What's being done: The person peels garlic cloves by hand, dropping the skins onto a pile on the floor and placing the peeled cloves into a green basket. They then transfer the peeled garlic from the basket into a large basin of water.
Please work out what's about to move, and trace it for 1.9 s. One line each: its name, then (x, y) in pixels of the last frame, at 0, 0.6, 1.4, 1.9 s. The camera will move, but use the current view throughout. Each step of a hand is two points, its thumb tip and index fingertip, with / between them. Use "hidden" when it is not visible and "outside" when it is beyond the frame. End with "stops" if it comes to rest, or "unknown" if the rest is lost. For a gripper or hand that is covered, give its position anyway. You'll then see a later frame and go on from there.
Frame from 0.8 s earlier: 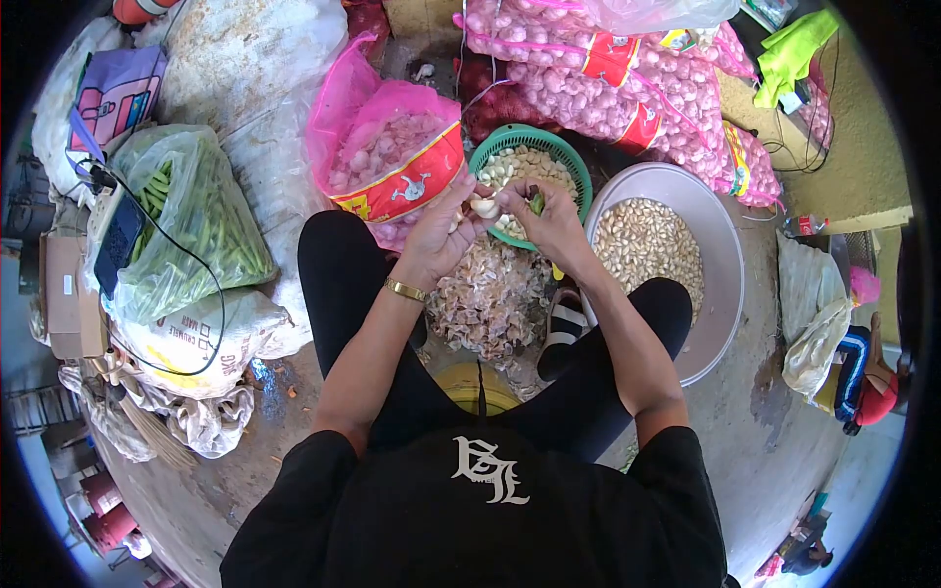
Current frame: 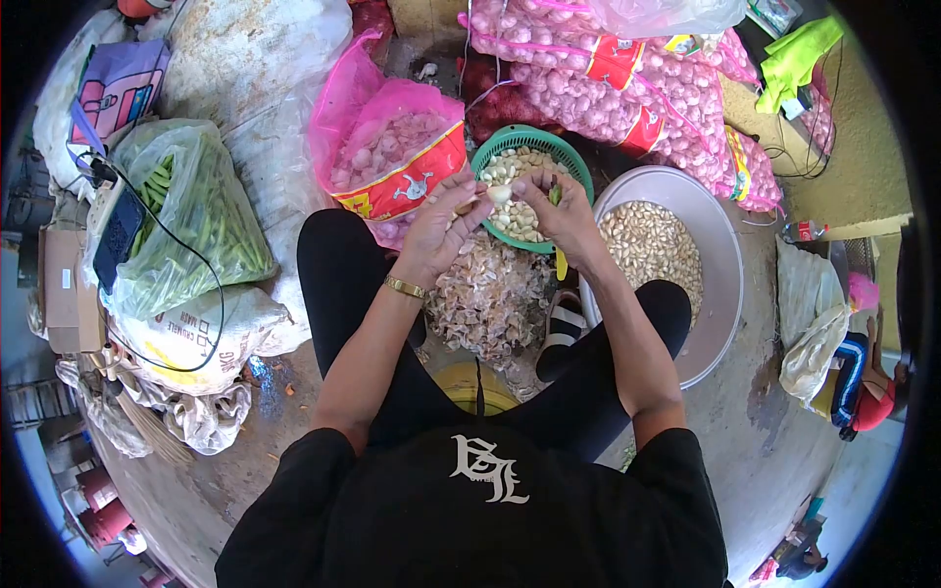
yellow-handled knife: (557, 232) (547, 237) (521, 206) (514, 209)
left hand: (464, 178)/(475, 175) (468, 186)/(481, 181) (480, 192)/(496, 185) (483, 194)/(498, 190)
right hand: (517, 186)/(515, 192) (524, 188)/(521, 201) (496, 209)/(518, 199) (493, 215)/(509, 203)

